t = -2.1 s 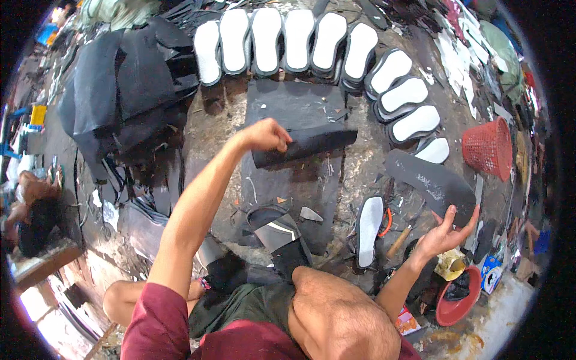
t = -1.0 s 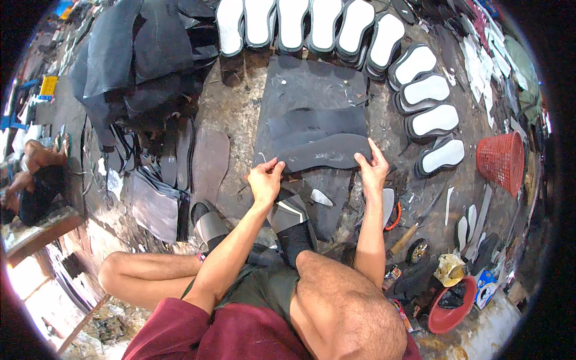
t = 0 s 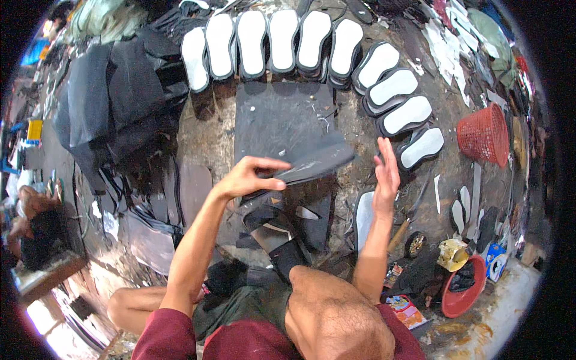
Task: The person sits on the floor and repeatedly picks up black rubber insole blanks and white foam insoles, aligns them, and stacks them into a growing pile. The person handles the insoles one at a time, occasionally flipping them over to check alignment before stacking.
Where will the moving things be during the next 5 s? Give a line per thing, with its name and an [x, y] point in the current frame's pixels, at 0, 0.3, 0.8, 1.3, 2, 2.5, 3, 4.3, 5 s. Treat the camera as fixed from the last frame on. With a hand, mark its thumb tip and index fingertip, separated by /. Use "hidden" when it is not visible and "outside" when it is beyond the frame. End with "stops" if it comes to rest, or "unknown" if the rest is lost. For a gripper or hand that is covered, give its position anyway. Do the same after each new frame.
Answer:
black rubber sheet with traced outlines: [301, 162] [310, 177] [265, 137] [253, 158] [253, 158] [253, 158] [253, 158] [253, 158] [277, 168]
black insole with white foam face: [311, 167] [303, 163] [287, 153] [263, 139] [263, 139] [263, 139] [263, 139] [263, 139] [266, 156]
black insole with white foam face: [364, 220] [364, 220] [364, 220] [343, 205] [310, 181] [295, 169] [295, 172] [283, 165] [281, 180]
left hand: [283, 189]/[287, 168] [260, 202]/[274, 191] [256, 177]/[269, 163] [294, 203]/[290, 184] [300, 178]/[302, 162] [287, 164]/[293, 153] [258, 178]/[258, 179] [248, 167]/[235, 159] [244, 191]/[245, 179]
right hand: [377, 165]/[388, 139] [352, 135]/[345, 133] [290, 208]/[300, 166] [352, 176]/[382, 158] [328, 176]/[339, 143] [326, 212]/[346, 148] [339, 170]/[347, 155] [322, 165]/[340, 157] [313, 171]/[330, 161]

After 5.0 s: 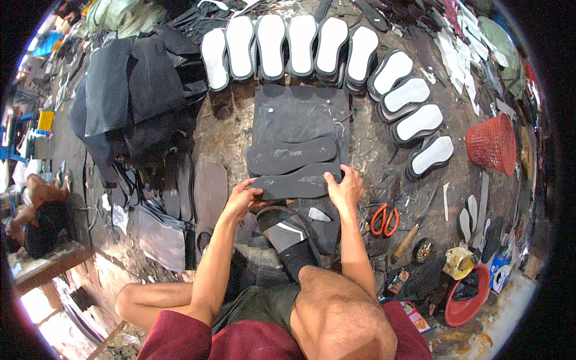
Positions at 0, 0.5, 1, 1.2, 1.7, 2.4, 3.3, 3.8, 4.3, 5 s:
black rubber sheet with traced outlines: [295, 169] [227, 196] [202, 231] [206, 229] [253, 192] [269, 209] [87, 103] stops
stack of black rubber sheets: [159, 237] [159, 237] [159, 237] [159, 237] [159, 237] [159, 237] [179, 228] [136, 239] [182, 204] [195, 201]
black rubber sheet with traced outlines: hidden hidden hidden hidden hidden hidden hidden hidden [176, 205] [190, 201]
left hand: [259, 192]/[260, 181] [239, 160]/[249, 151] [217, 160]/[249, 134] [214, 176]/[257, 151] [148, 154]/[152, 133] [237, 155]/[234, 160] [167, 261]/[167, 261] [141, 257]/[133, 253] [220, 223]/[207, 211] [174, 228]/[164, 231]
right hand: [326, 175]/[343, 167] [262, 267]/[257, 256] [280, 235]/[278, 218] [277, 210]/[284, 197] [280, 176]/[309, 121] [276, 159]/[271, 156] [301, 191]/[300, 182] [306, 189]/[305, 180] [286, 195]/[286, 186] [289, 252]/[289, 241]

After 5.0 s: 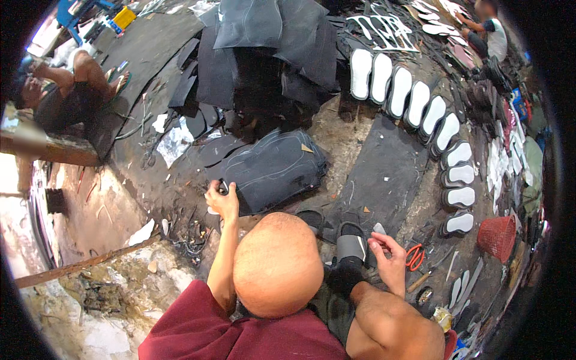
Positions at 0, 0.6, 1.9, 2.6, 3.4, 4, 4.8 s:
black rubber sheet with traced outlines: [268, 168] [273, 170] [387, 177] [379, 175] stops
black insole with white foam face: hidden hidden hidden [353, 62] [357, 66] [414, 29] [429, 154]
left hand: [232, 185]/[217, 183] [247, 176]/[238, 173] [320, 117]/[325, 104] [348, 100]/[353, 74] [339, 72]/[333, 79] [349, 77]/[342, 75] [391, 188]/[396, 158]
right hand: [374, 243]/[374, 234] [309, 160]/[305, 148] [369, 180]/[371, 171] [378, 97]/[377, 78] [355, 99]/[355, 78] [412, 40]/[419, 34] [424, 194]/[430, 183]

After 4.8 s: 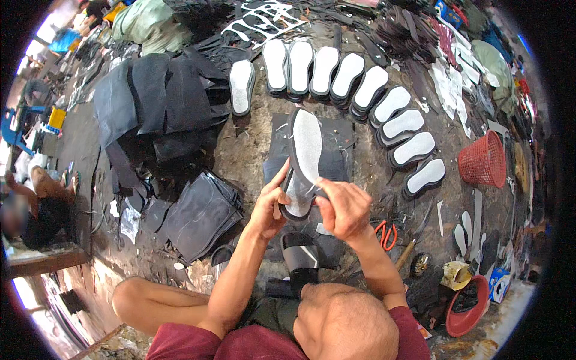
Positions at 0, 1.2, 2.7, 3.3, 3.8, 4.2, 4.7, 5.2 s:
black rubber sheet with traced outlines: [331, 169] [309, 178] [306, 176] [304, 173] [333, 171] [314, 168] [298, 182] [301, 192]
black insole with white foam face: [306, 148] [394, 180] [310, 199] [321, 193] [316, 187] [312, 181] [305, 172] [305, 172]
black insole with white foam face: [297, 196] [367, 210] [367, 210] [367, 210] [367, 210] [367, 210] [367, 210] [375, 190]
left hand: [286, 202]/[292, 161] [311, 209]/[318, 187] [271, 206]/[265, 203] [303, 210]/[308, 195] [292, 175]/[304, 178] [300, 188]/[307, 184] [337, 359]/[370, 332] [269, 197]/[257, 180]
right hand: [319, 196]/[322, 180] [420, 200]/[432, 188] [344, 195]/[348, 185] [342, 189]/[348, 183] [342, 198]/[350, 180] [340, 191]/[363, 167] [367, 198]/[386, 186] [391, 187]/[412, 158]

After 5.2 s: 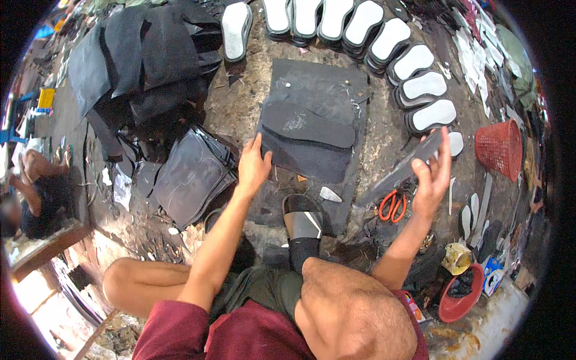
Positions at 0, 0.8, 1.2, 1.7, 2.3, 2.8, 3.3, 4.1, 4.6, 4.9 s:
black rubber sheet with traced outlines: [306, 148] [312, 150] [312, 150] [312, 150] [240, 182] [212, 204] [231, 212] [298, 179] [290, 190] [284, 181]
black insole with white foam face: [403, 169] [318, 164] [318, 163] [316, 161] hidden hidden hidden hidden hidden hidden
left hand: [269, 153]/[256, 134] [283, 171]/[273, 159] [282, 169]/[273, 158] [280, 169]/[268, 158] [259, 128]/[276, 126] [239, 107]/[247, 149] [265, 132]/[301, 131] [245, 131]/[239, 78] [275, 160]/[288, 123] [256, 143]/[267, 119]
right hand: [414, 160]/[440, 130] [357, 164]/[364, 153] [355, 163]/[362, 153] [353, 162]/[370, 152] [293, 270]/[281, 235] [298, 210]/[303, 202] [307, 194]/[325, 190] [311, 162]/[343, 113] [324, 153]/[317, 146] [333, 127]/[325, 117]

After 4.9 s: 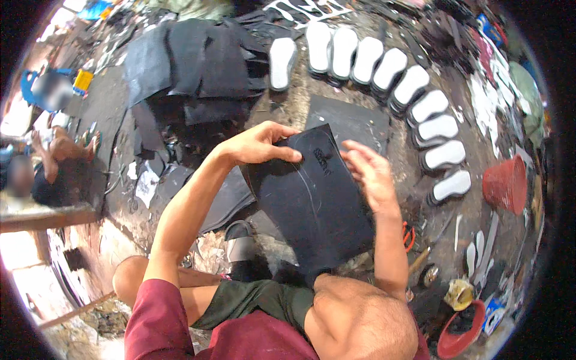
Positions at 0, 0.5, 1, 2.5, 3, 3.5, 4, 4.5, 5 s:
stack of black rubber sheets: [225, 200] [225, 200] [225, 187] [240, 179] stops
black rubber sheet with traced outlines: [311, 198] [153, 72] stops
black rubber sheet with traced outlines: hidden [220, 183] [226, 181] [243, 170] [247, 183] [323, 200] [349, 175] stops
left hand: [296, 158]/[305, 142] [158, 171]/[158, 175] [199, 200]/[185, 202] [257, 199]/[248, 197] [226, 180]/[224, 171] [232, 166]/[231, 161] [287, 89]/[266, 74] [295, 86]/[270, 63] [291, 88]/[268, 65]
right hand: [357, 155]/[351, 147] [339, 164]/[338, 156] [266, 196]/[263, 185] [271, 195]/[249, 172] [272, 187]/[257, 181] [371, 205]/[355, 180] [312, 224]/[308, 198] [313, 172]/[314, 154] [317, 190]/[317, 173]

